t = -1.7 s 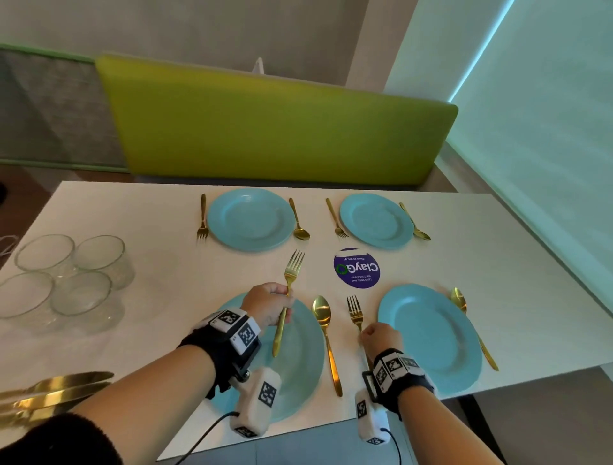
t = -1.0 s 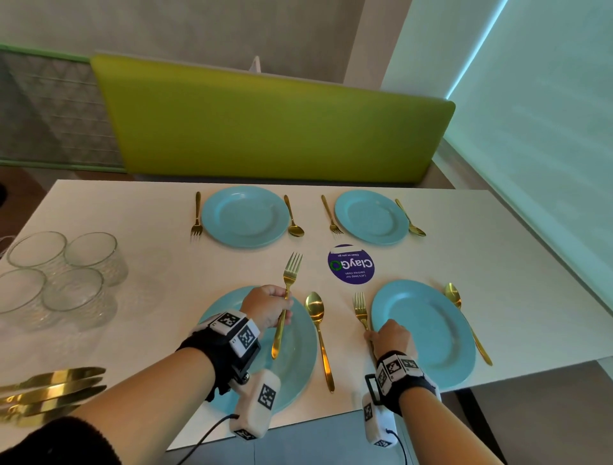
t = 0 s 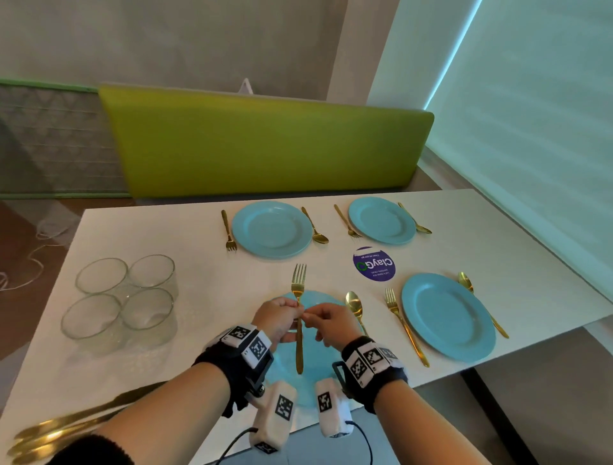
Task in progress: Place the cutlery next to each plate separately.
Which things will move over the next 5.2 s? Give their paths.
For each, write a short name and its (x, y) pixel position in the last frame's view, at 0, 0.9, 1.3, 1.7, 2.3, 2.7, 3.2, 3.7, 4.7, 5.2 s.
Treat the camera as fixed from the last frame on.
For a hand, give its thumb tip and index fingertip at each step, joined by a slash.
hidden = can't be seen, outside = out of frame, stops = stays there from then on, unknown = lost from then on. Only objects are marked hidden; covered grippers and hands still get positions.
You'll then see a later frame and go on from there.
gold fork: (299, 316) (153, 379) (184, 366) (197, 365) (209, 365) (207, 368) (173, 383) (165, 382) stops
gold knives: (81, 422) (81, 422) (81, 422) (81, 422) (81, 422) (81, 422) (177, 392) (170, 388) (208, 369) (218, 362)
left hand: (304, 306)/(302, 305) (178, 351)/(176, 352) (175, 350)/(173, 350) (178, 353)/(177, 353) (177, 357)/(175, 359) (177, 364)/(175, 364) (116, 438)/(112, 380) (81, 419)/(97, 410) (162, 401)/(151, 414) (175, 391)/(179, 394)
right hand: (303, 314)/(303, 316) (219, 365)/(218, 371) (235, 364)/(240, 365) (244, 362)/(259, 363) (252, 364)/(273, 361) (248, 365)/(271, 364) (237, 364)/(250, 373) (196, 383)/(213, 378) (160, 391)/(158, 409) (175, 381)/(172, 395)

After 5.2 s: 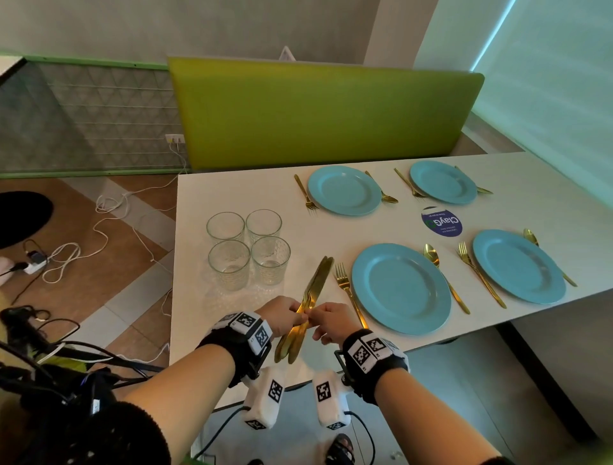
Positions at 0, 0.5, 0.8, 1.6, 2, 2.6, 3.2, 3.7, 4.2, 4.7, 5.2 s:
gold knives: (305, 309) (295, 289) (297, 292) (299, 294) (297, 293) (300, 290) (299, 291) (318, 280) (322, 282) (311, 288) (306, 290)
left hand: (306, 317)/(309, 319) (296, 297)/(296, 297) (298, 300)/(298, 299) (301, 302)/(298, 299) (299, 300)/(297, 298) (300, 298)/(299, 296) (300, 299)/(299, 296) (319, 287)/(318, 285) (324, 289)/(324, 289) (311, 296)/(310, 296) (307, 298)/(307, 298)
right hand: (306, 309)/(308, 318) (337, 311)/(337, 318) (335, 305)/(336, 311) (346, 311)/(345, 314) (351, 307)/(349, 311) (347, 305)/(347, 309) (347, 303)/(346, 307) (382, 294)/(386, 298) (358, 321)/(356, 323) (354, 327)/(352, 329) (358, 324)/(360, 324)

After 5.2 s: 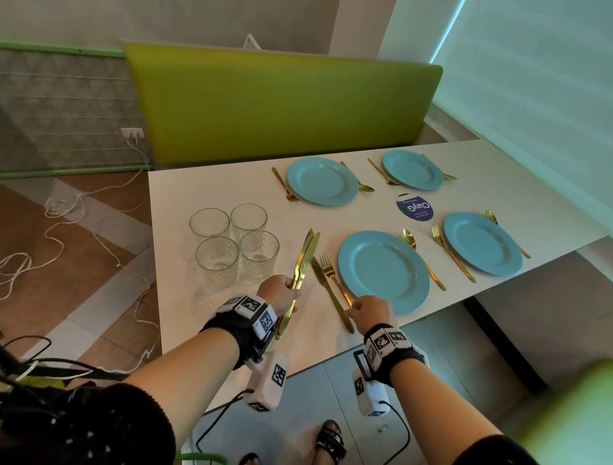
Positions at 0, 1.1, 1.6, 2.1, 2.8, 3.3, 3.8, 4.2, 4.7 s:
gold knife: hidden (404, 249) (439, 252) (434, 251) (434, 252) (434, 250) (431, 242) (429, 235) (429, 235)
gold knife: hidden hidden hidden hidden hidden hidden (414, 218) (389, 213) (390, 159)
gold knives: (298, 281) (384, 246) (401, 226) (406, 227) (407, 227) (405, 226) (397, 211) (379, 204) (329, 179)
left hand: (299, 289)/(300, 289) (384, 254)/(389, 252) (400, 235)/(409, 232) (411, 230)/(411, 233) (410, 231)/(409, 232) (408, 229)/(406, 231) (405, 223)/(400, 217) (384, 212)/(383, 209) (333, 180)/(338, 186)
right hand: (348, 309)/(350, 309) (402, 248)/(401, 254) (448, 258)/(444, 263) (447, 257)/(444, 261) (449, 256)/(445, 260) (450, 255)/(446, 258) (413, 227)/(406, 224) (392, 229)/(388, 223) (401, 164)/(398, 168)

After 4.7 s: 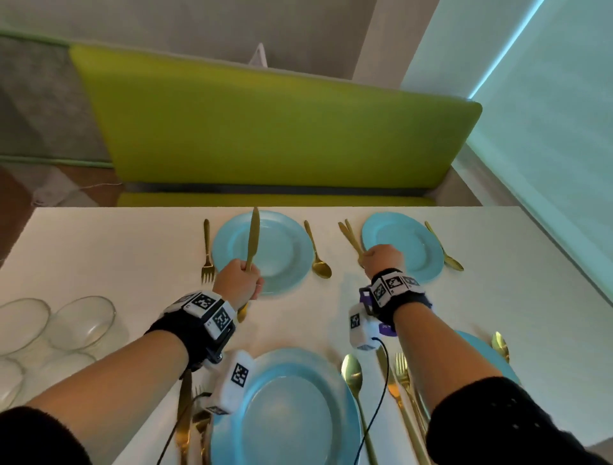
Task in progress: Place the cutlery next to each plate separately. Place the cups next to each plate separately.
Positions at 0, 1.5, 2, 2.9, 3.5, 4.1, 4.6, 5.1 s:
gold knives: (249, 263) (243, 260) (261, 276) (144, 305) (188, 249) (190, 241) (194, 238) (193, 237)
left hand: (254, 264)/(260, 274) (252, 264)/(254, 266) (263, 284)/(263, 289) (122, 295)/(123, 272) (47, 225)/(49, 223) (80, 224)/(80, 221) (87, 227)/(89, 224) (76, 234)/(78, 229)
right hand: (368, 251)/(366, 254) (355, 247)/(357, 248) (292, 263)/(288, 258) (154, 313)/(161, 308) (185, 251)/(194, 253) (187, 247)/(197, 246) (198, 246)/(202, 249) (189, 242)/(200, 245)

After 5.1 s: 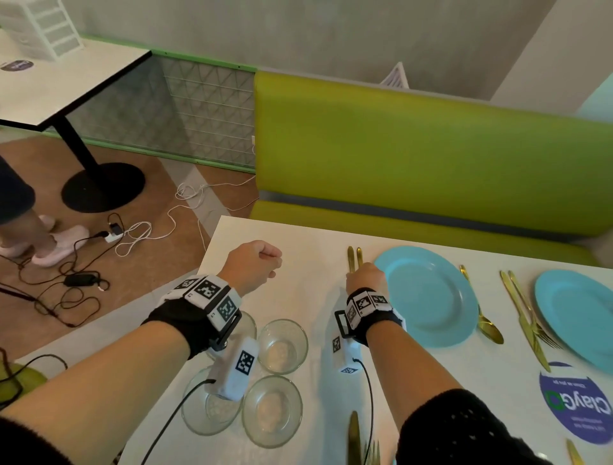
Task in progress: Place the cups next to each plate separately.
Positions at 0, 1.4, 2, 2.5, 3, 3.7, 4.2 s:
gold knives: (351, 268) (354, 292) stops
clear drinking glass: (272, 410) (271, 418) (274, 411) (353, 451) outside outside outside
clear drinking glass: (211, 403) (217, 398) (218, 398) (258, 424) (444, 425) (596, 376) (603, 379)
left hand: (278, 258)/(281, 254) (223, 441)/(199, 369) (229, 431)/(214, 371) outside/(256, 386) outside/(428, 380) (609, 419)/(564, 349) outside/(572, 354)
right hand: (352, 273)/(359, 278) (264, 451)/(306, 391) (251, 435)/(289, 389) outside/(364, 430) outside outside outside

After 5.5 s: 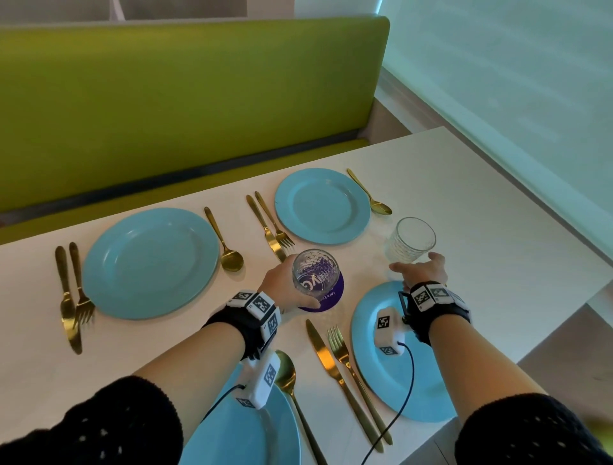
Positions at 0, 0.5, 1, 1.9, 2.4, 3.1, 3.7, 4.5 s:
clear drinking glass: outside outside outside outside outside (197, 321) (249, 310) (254, 300)
clear drinking glass: outside outside outside outside outside outside (81, 366) (84, 367)
left hand: (322, 305)/(304, 259) (244, 335)/(229, 292) outside outside outside (43, 409)/(20, 350) (115, 389)/(93, 337) (118, 391)/(94, 340)
right hand: (391, 264)/(428, 255) (380, 306)/(421, 291) (105, 432)/(138, 398) outside outside (159, 335)/(216, 314) (213, 325)/(273, 307) (224, 317)/(283, 300)

